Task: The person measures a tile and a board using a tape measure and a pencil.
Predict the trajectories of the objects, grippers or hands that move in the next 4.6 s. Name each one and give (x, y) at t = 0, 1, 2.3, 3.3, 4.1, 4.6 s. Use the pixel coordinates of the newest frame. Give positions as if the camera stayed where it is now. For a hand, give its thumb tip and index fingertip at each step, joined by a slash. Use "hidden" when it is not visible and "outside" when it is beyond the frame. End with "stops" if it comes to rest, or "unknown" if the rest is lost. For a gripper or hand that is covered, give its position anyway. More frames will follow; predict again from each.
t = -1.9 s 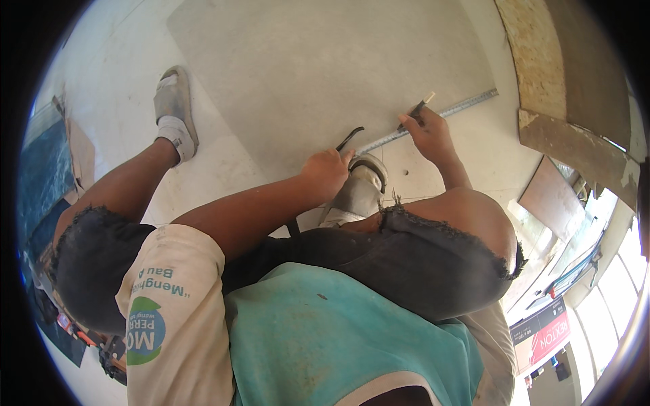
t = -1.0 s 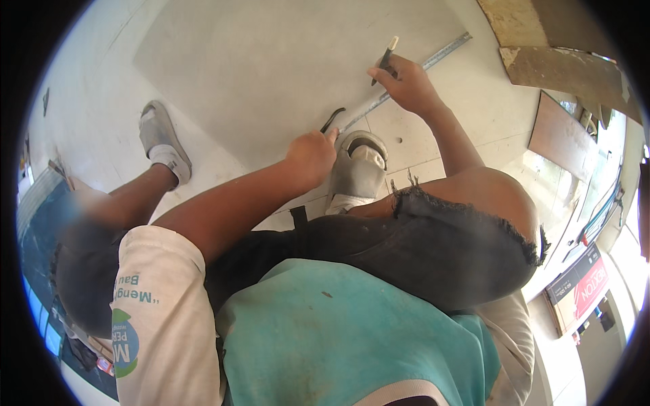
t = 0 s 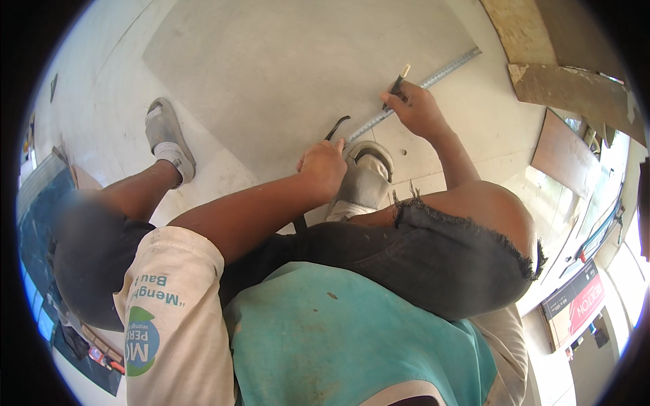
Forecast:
tape measure with black strap: (333, 151) (335, 151) (334, 151) (250, 27) (185, 11) (191, 7)
black marking pencil with pale end: (397, 85) (391, 88) (390, 90) hidden outside outside
left hand: (324, 179)/(337, 140) (328, 177)/(338, 140) (328, 178)/(336, 141) (232, 53)/(257, 12) (179, 27)/outside (184, 25)/outside

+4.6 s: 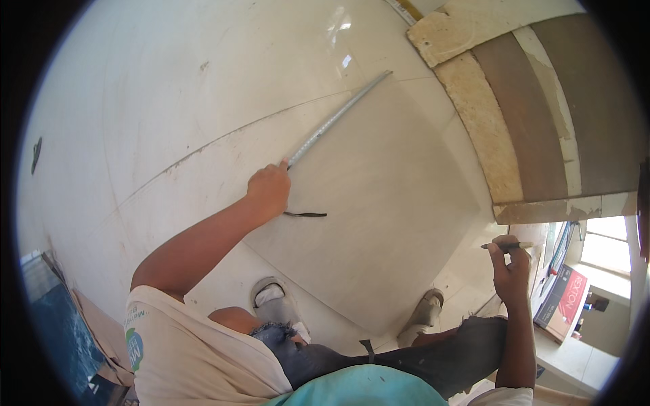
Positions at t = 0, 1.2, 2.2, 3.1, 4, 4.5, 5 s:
black marking pencil with pale end: (507, 247) (335, 110) (331, 103) (330, 109) stops
right hand: (492, 245)/(494, 244) (323, 119)/(327, 119) (318, 112)/(324, 112) (319, 118)/(325, 116) (318, 119)/(326, 119) stops

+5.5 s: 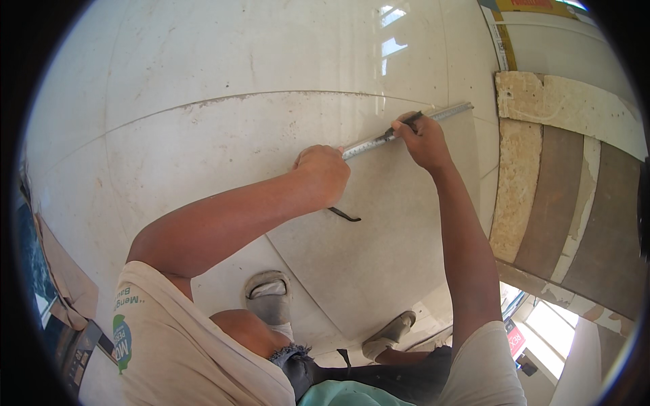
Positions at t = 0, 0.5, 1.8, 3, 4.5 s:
tape measure with black strap: (333, 158) (333, 159) (337, 272) (469, 297) (468, 297)
black marking pencil with pale end: (409, 121) (411, 122) (507, 234) (463, 283) (476, 284)
orange-brown wooden board: hidden hidden (500, 289) (500, 289) (497, 275)
left hand: (315, 188)/(327, 158) (317, 187)/(329, 156) (327, 275)/(336, 209) (438, 284)/(435, 258) (386, 274)/(368, 254)
right hand: (396, 124)/(399, 126) (398, 124)/(400, 126) (497, 247)/(497, 241) (463, 282)/(460, 282) (478, 286)/(473, 284)

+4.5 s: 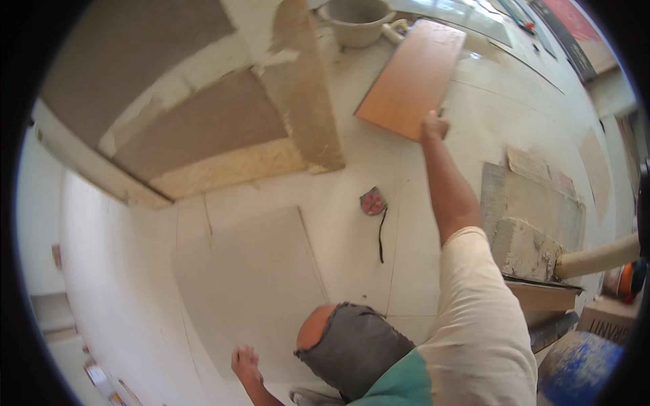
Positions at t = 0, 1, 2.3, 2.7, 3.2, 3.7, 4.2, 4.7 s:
black marking pencil with pale end: (440, 113) hidden (358, 293) (353, 292) (352, 286) (361, 290) stops
orange-brown wooden board: (414, 79) hidden (278, 348) (276, 349) (275, 336) (259, 336) (251, 332) (250, 332)
left hand: (245, 343)/(242, 340) (172, 341)/(180, 300) (254, 360)/(267, 358) (255, 355)/(269, 354) (233, 334)/(235, 342) (209, 313)/(200, 315) (210, 308)/(202, 309) (210, 308)/(200, 307)

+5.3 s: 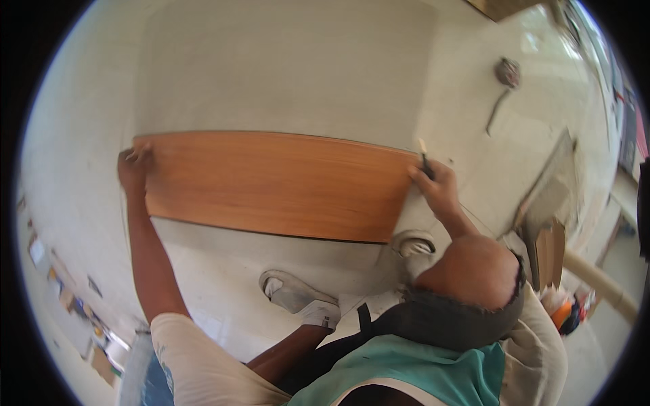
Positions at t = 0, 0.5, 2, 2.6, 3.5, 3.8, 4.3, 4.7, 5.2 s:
black marking pencil with pale end: (426, 162) (424, 161) (435, 161) (426, 160) (450, 115) (217, 65) (138, 98) (145, 102) (153, 103)
orange-brown wooden board: (276, 184) (275, 180) (279, 170) (275, 179) (275, 170) stops
left hand: (151, 143)/(135, 149) (171, 147)/(143, 146) (182, 143)/(149, 142) (174, 145)/(158, 147) (221, 155)/(169, 143) (226, 155)/(173, 141) stops
right hand: (414, 170)/(419, 176) (411, 169)/(413, 173) (421, 168)/(422, 172) (412, 168)/(412, 171) (432, 124)/(433, 134) (208, 85)/(236, 80) (126, 110)/(141, 111) (135, 116)/(144, 114) (145, 118)/(159, 115)

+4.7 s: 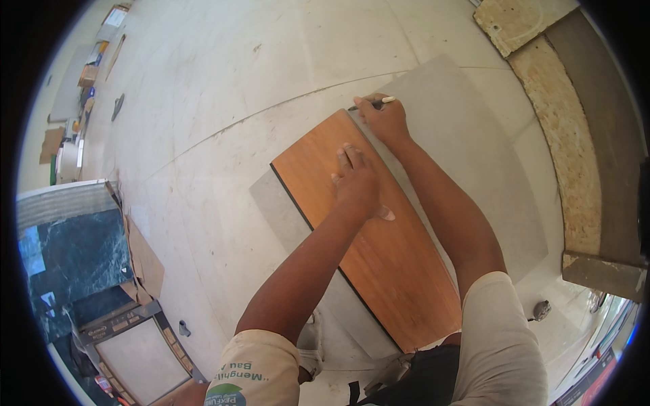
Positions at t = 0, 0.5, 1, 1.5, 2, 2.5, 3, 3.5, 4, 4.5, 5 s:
black marking pencil with pale end: (374, 104) (382, 118) (451, 222) (486, 303) (490, 315) (485, 303) (476, 327) (469, 325) (470, 334) (469, 339) (451, 344)
orange-brown wooden board: (374, 235) (374, 235) (374, 235) (374, 235) (374, 235) (374, 235) (374, 235) (379, 238) (359, 251) (353, 257) (347, 260)
left hand: (388, 217)/(358, 153) (385, 216)/(354, 155) (375, 208)/(352, 159) (372, 199)/(346, 149) (372, 199)/(345, 149) (374, 204)/(349, 173) (377, 191)/(350, 151) (313, 146)/(291, 147) (260, 149)/(249, 159) (218, 171)/(207, 168) (250, 176)/(239, 171)
right hand: (358, 101)/(360, 107) (366, 118)/(372, 128) (438, 225)/(438, 230) (475, 305)/(473, 306) (481, 318)/(480, 321) (476, 307)/(479, 309) (468, 325)/(462, 328) (462, 325)/(455, 327) (465, 332)/(457, 333) (462, 338)/(455, 339) (445, 343)/(438, 347)

